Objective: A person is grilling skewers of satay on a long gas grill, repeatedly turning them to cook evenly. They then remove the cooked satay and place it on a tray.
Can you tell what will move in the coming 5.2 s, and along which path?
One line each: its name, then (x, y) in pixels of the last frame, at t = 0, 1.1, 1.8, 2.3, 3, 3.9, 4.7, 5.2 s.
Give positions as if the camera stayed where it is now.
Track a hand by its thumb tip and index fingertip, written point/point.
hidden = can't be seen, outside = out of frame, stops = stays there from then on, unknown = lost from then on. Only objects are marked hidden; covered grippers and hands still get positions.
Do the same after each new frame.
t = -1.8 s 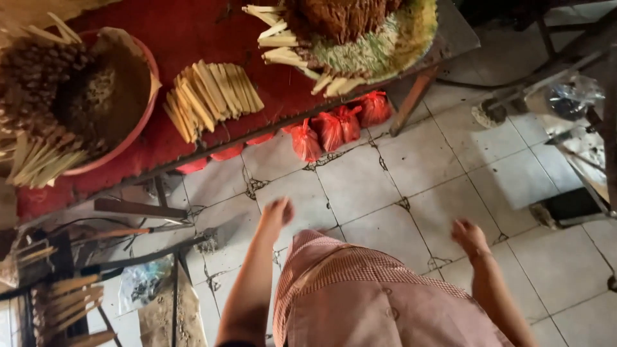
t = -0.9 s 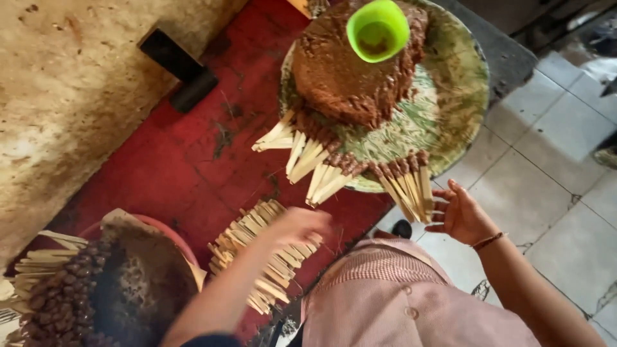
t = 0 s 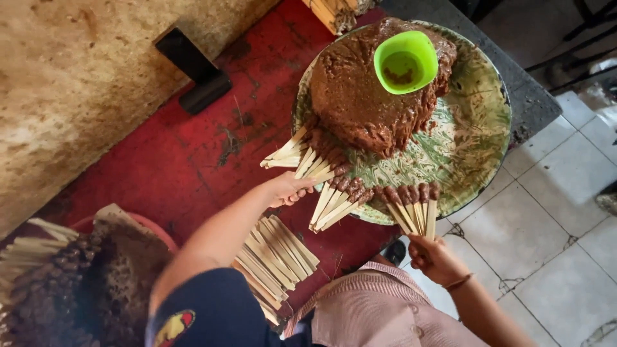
fanned bunch of raw satay skewers: (413, 205) outside outside outside outside outside outside outside
fanned bunch of raw satay skewers: (320, 160) outside outside outside outside outside outside outside
left hand: (317, 185)/(311, 196) outside outside outside outside outside outside outside
right hand: (411, 240)/(413, 248) outside outside outside outside outside outside outside

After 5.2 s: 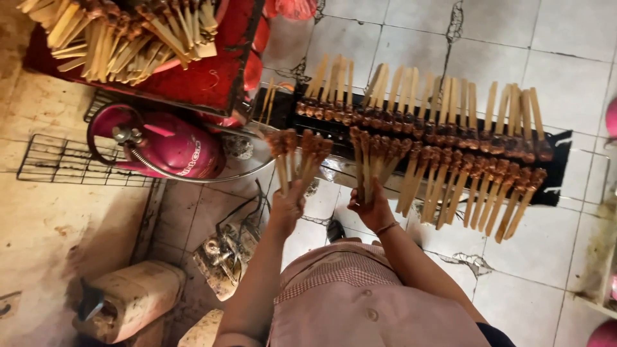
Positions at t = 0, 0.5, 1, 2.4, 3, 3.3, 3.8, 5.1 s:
fanned bunch of raw satay skewers: (297, 156) (318, 139) (322, 145) (319, 144) (320, 146) (318, 149) stops
left hand: (301, 180)/(302, 191) (322, 161)/(321, 172) (304, 162)/(308, 164) (314, 172)/(311, 174) (321, 183)/(318, 185) (323, 184)/(319, 189) (345, 204)/(346, 209) (366, 190)/(362, 191)
right hand: (375, 177)/(359, 187) (389, 209)/(368, 210) (341, 214)/(332, 215) (324, 175)/(328, 178) (328, 174)/(331, 178) (337, 176)/(335, 176) (369, 216)/(365, 214) (376, 188)/(380, 188)

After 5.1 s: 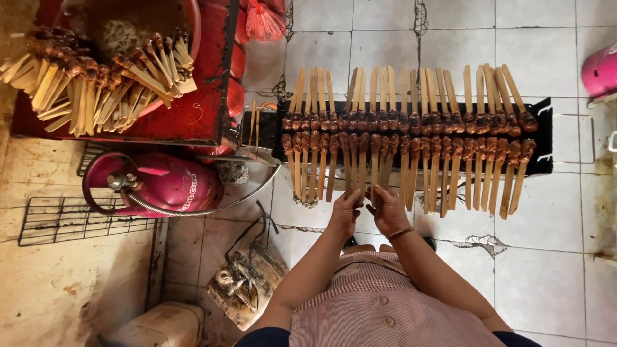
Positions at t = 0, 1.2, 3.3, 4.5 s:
fanned bunch of raw satay skewers: (368, 158) (357, 174) stops
left hand: (363, 189)/(360, 191) (346, 191)/(345, 192) (547, 158)/(539, 168) (514, 86)/(477, 97)
right hand: (373, 186)/(376, 186) (402, 224)/(400, 222) outside outside

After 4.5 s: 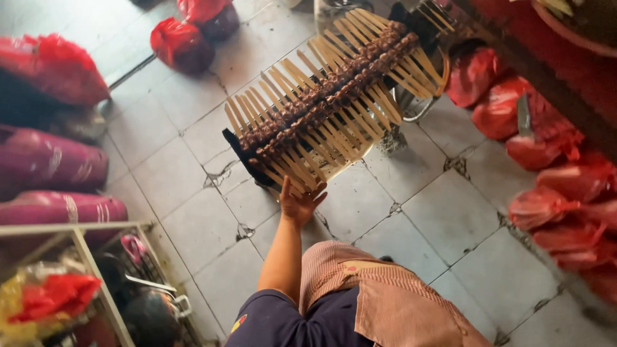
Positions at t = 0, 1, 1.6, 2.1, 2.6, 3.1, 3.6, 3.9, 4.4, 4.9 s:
large bunch of grilled satay skewers: (323, 145) (317, 142) (345, 128) (331, 125) (329, 122) (317, 126) (366, 92) (363, 92) (363, 86) (358, 90)
left hand: (286, 176)/(303, 177) (305, 176)/(311, 175) (344, 157)/(318, 157) (352, 133)/(313, 155) (351, 136)/(316, 152) (340, 147)/(312, 155) (389, 101)/(353, 117) (391, 105)/(353, 118) (387, 112)/(358, 119) (383, 114)/(357, 122)
right hand: (497, 324)/(489, 332) (459, 164)/(455, 167) (509, 82)/(496, 90) (528, 70)/(513, 80) (525, 73)/(510, 81) (528, 72)/(513, 79) (553, 58)/(536, 66) (564, 58)/(546, 66) (571, 56)/(551, 64) (567, 61)/(549, 68)

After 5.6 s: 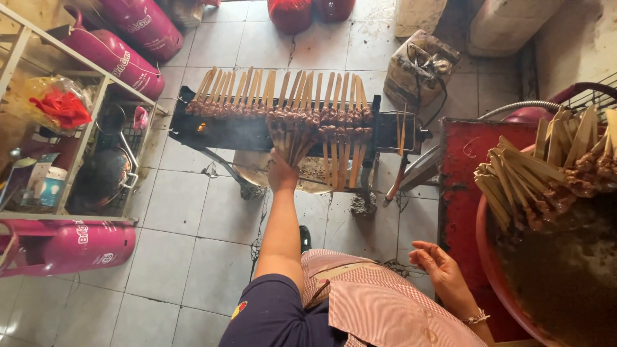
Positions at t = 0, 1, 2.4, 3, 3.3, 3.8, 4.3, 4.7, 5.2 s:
large bunch of grilled satay skewers: (292, 135) (438, 136) (527, 184) (531, 187) stops
left hand: (296, 166)/(273, 150) (419, 184)/(424, 163) (495, 170)/(533, 152) (498, 179)/(561, 153) (502, 188)/(566, 155) (496, 209)/(538, 174) (300, 205)/(309, 214) (336, 168)/(354, 169) (345, 173)/(356, 169)
right hand: (420, 253)/(412, 246) (460, 277)/(454, 264) outside/(510, 336) (510, 341)/(506, 327) (502, 339)/(503, 324) (510, 335)/(510, 321) (472, 293)/(469, 278) (452, 281)/(449, 269) (428, 264)/(425, 255)

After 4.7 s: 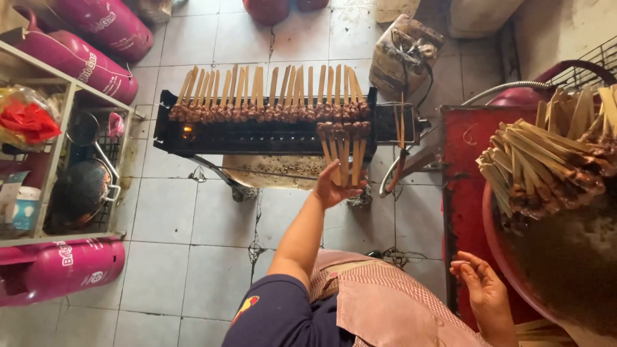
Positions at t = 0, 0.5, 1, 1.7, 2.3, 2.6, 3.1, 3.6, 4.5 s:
small bunch of partly grilled satay skewers: (343, 148) (339, 140) (221, 147) (193, 141) (197, 139) stops
left hand: (336, 162)/(353, 162) (345, 167)/(355, 162) (219, 192)/(194, 167) (206, 167)/(213, 169) (197, 158)/(214, 159) (194, 160)/(197, 170) (194, 173)/(176, 148) (193, 162)/(194, 163) (200, 160)/(207, 157)
right hand: (463, 267)/(458, 255) (438, 252)/(434, 243) (412, 215)/(405, 208) (364, 208)/(360, 203) (310, 200)/(310, 196) (296, 198)/(297, 195) (304, 205)/(303, 201) (299, 206)/(298, 202) (299, 211)/(300, 206)

